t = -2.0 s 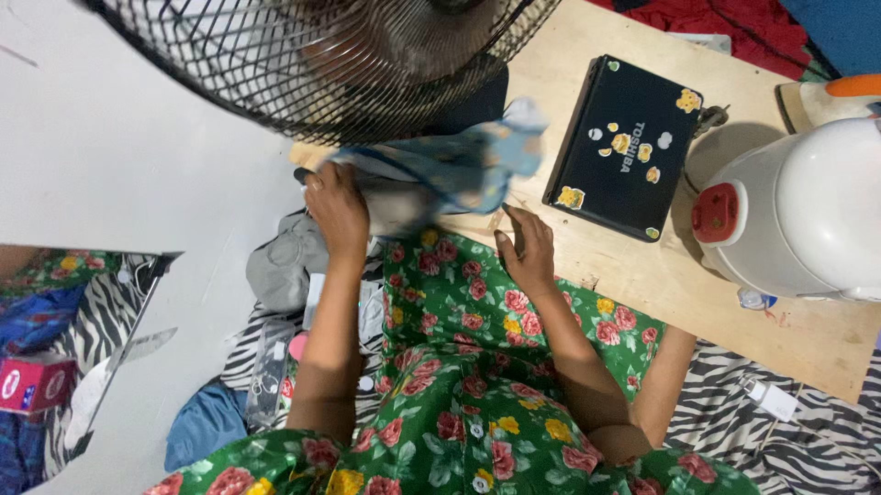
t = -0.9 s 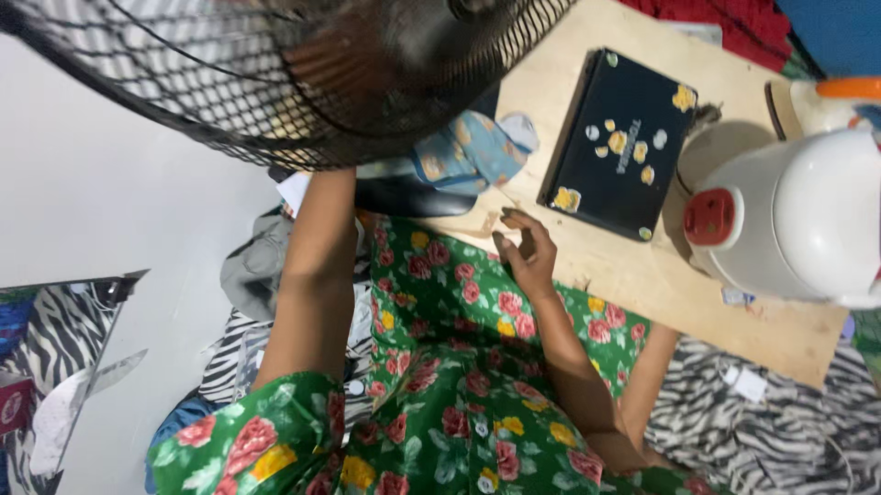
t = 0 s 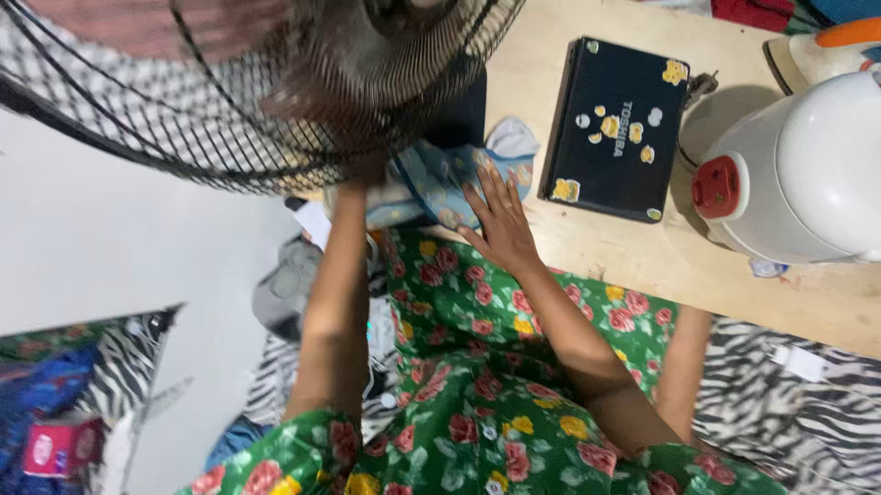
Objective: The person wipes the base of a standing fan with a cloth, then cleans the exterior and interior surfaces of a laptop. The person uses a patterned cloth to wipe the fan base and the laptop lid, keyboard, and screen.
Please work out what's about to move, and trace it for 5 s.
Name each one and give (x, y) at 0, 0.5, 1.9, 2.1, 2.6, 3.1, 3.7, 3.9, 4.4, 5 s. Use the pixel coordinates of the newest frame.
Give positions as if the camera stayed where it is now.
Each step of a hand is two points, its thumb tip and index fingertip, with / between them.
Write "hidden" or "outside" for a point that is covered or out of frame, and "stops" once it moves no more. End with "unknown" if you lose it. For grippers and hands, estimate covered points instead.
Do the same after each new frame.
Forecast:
blue patterned cloth: (438, 184) (429, 191) (434, 192) (434, 193) (431, 188) (432, 203) (428, 184) (432, 188) (419, 183) (421, 180)
left hand: (378, 138)/(373, 123) (381, 161)/(376, 157) (409, 177)/(399, 154) (409, 187)/(398, 159) (394, 161)/(381, 143) (415, 200)/(389, 178) (392, 170)/(381, 157) (402, 185)/(378, 164) (378, 150)/(366, 141) (369, 135)/(368, 120)

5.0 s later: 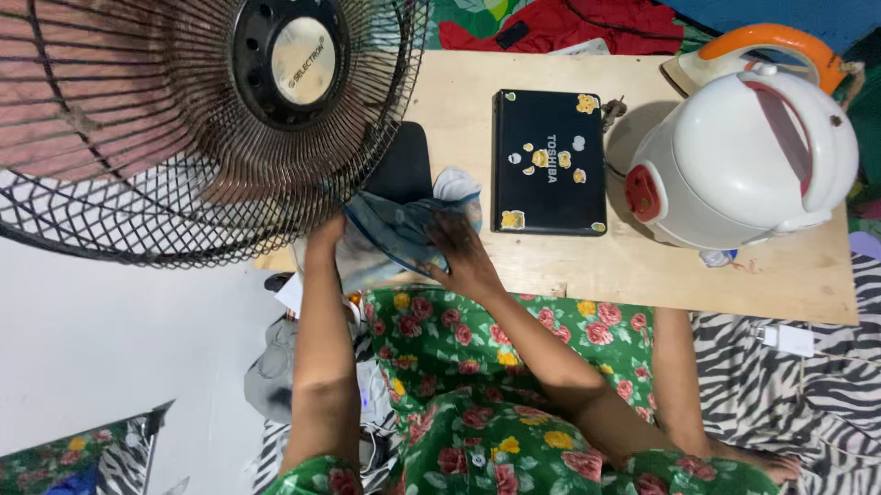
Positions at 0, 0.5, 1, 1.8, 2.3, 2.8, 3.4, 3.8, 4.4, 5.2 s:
blue patterned cloth: (391, 231) (396, 258) (398, 240) (400, 246) (401, 232) (405, 236) (410, 245) (405, 235) (407, 252) (402, 249)
left hand: (338, 198)/(334, 184) (380, 262)/(344, 251) (379, 236)/(360, 215) (387, 246)/(367, 224) (381, 216)/(364, 192) (395, 243)/(387, 217) (405, 253)/(390, 226) (377, 222)/(365, 194) (395, 267)/(362, 245) (379, 256)/(356, 237)

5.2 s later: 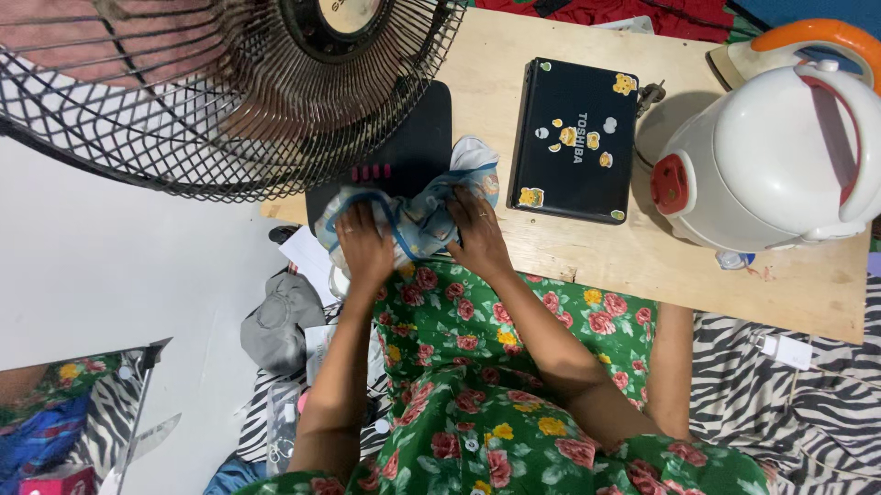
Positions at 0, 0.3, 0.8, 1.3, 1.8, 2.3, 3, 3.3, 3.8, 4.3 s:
left hand: (387, 225)/(365, 203) (362, 156)/(359, 144) (389, 222)/(365, 196) (373, 161)/(373, 143) (395, 230)/(367, 201) (370, 169)/(360, 164) (377, 191)/(350, 175) (385, 214)/(352, 193) (374, 186)/(354, 173) (394, 222)/(364, 199)

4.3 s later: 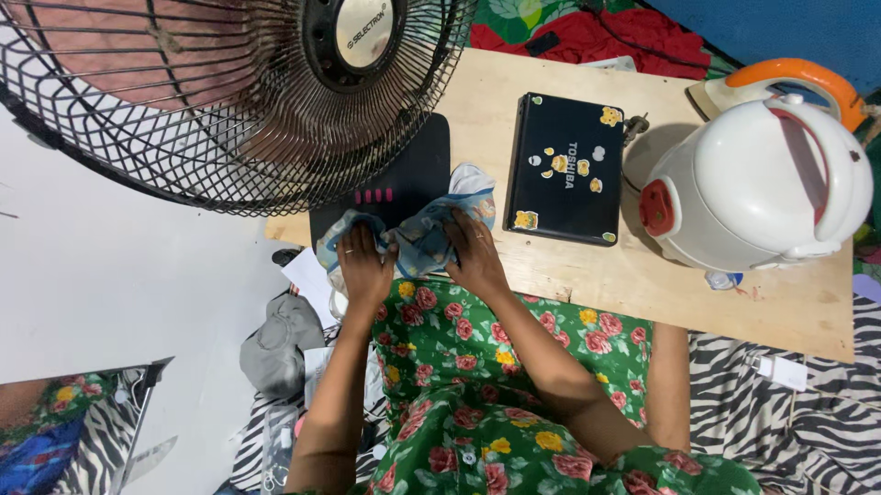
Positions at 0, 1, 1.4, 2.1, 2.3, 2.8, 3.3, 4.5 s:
left hand: (393, 245)/(364, 223) (393, 234)/(364, 211) (383, 203)/(368, 187) (387, 229)/(362, 208) (392, 243)/(365, 220) (373, 190)/(370, 184) (387, 241)/(360, 218) (383, 197)/(372, 192)

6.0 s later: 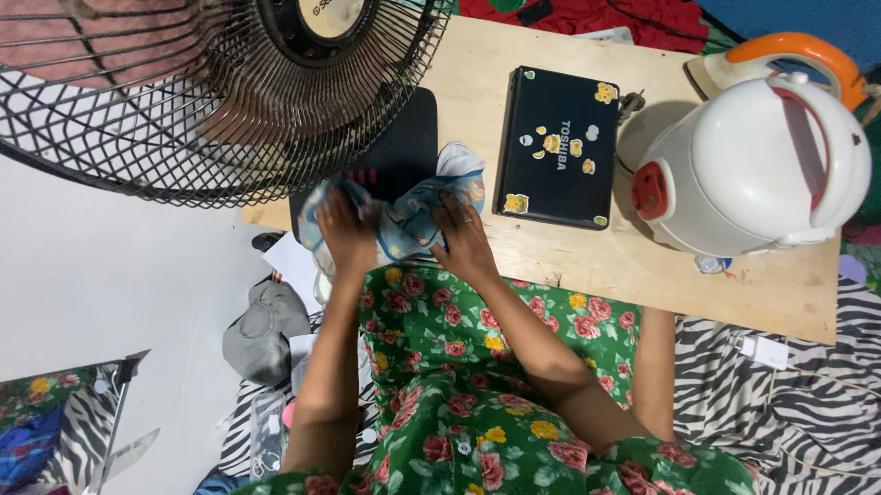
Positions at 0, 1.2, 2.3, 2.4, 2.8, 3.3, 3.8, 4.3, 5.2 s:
left hand: (366, 205)/(334, 187) (379, 205)/(348, 183) (389, 239)/(353, 211) (388, 233)/(352, 207) (372, 197)/(356, 177) (387, 226)/(352, 203) (377, 208)/(346, 185) (386, 213)/(349, 191) (381, 202)/(344, 181)

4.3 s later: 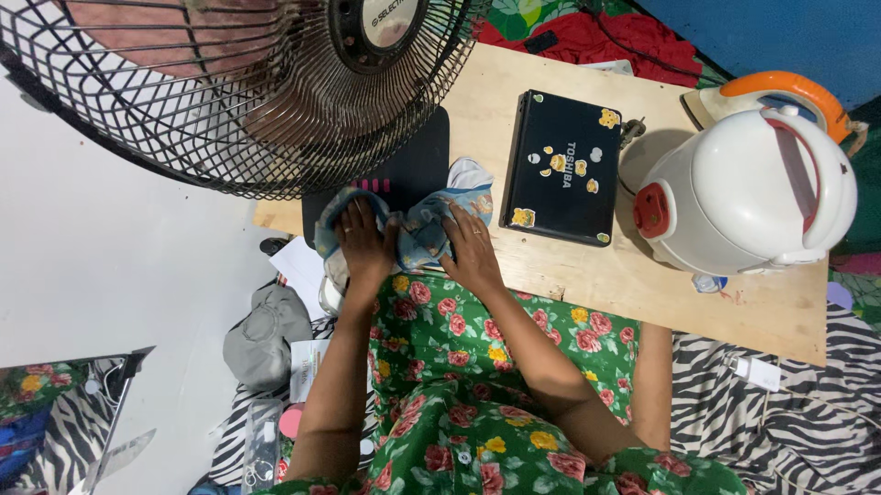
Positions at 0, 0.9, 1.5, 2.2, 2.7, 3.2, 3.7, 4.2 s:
left hand: (393, 220)/(359, 198) (389, 210)/(354, 188) (392, 229)/(356, 207) (390, 212)/(351, 193) (393, 212)/(350, 191) (383, 194)/(349, 176) (390, 211)/(351, 195) (401, 238)/(371, 213)

